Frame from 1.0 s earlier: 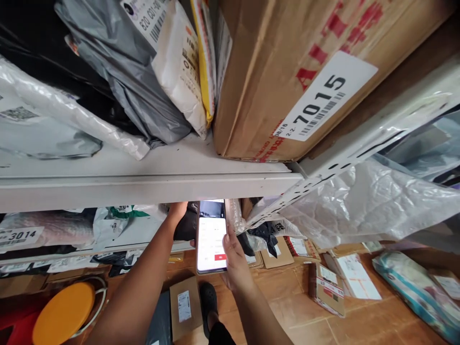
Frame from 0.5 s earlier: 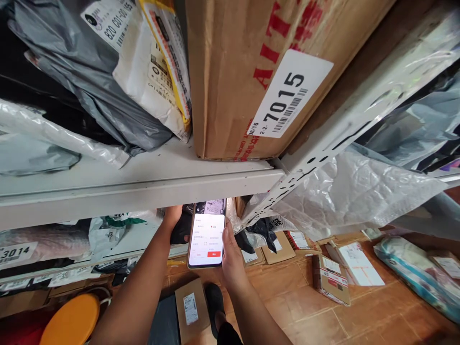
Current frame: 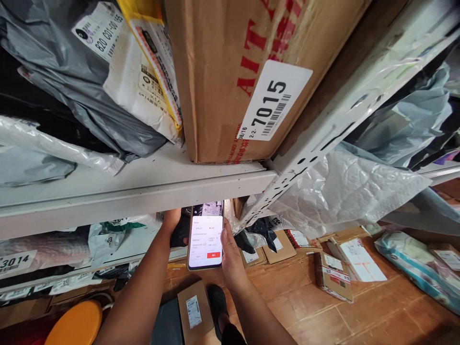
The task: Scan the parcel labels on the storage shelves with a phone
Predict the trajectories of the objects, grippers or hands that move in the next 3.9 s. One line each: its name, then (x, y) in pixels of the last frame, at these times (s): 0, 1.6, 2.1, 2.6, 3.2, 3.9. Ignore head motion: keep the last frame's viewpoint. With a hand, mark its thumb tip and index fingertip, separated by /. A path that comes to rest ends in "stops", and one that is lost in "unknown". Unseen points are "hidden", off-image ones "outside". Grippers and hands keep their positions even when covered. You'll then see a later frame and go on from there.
smartphone with lit screen: (206, 235) (235, 297) (219, 231) (220, 225) (220, 226) (226, 240)
right hand: (224, 229)/(214, 217) (253, 318)/(234, 266) (240, 228)/(224, 212) (239, 219)/(226, 206) (240, 219)/(226, 207) (239, 272)/(229, 220)

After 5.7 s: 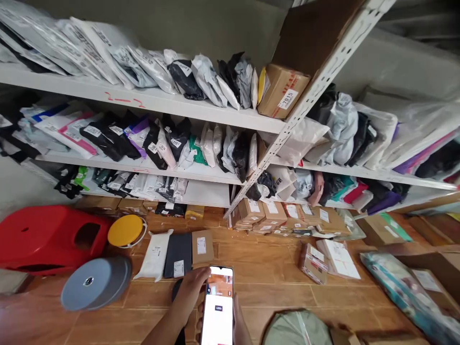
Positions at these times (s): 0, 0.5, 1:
smartphone with lit screen: (218, 309) (212, 238) (211, 221)

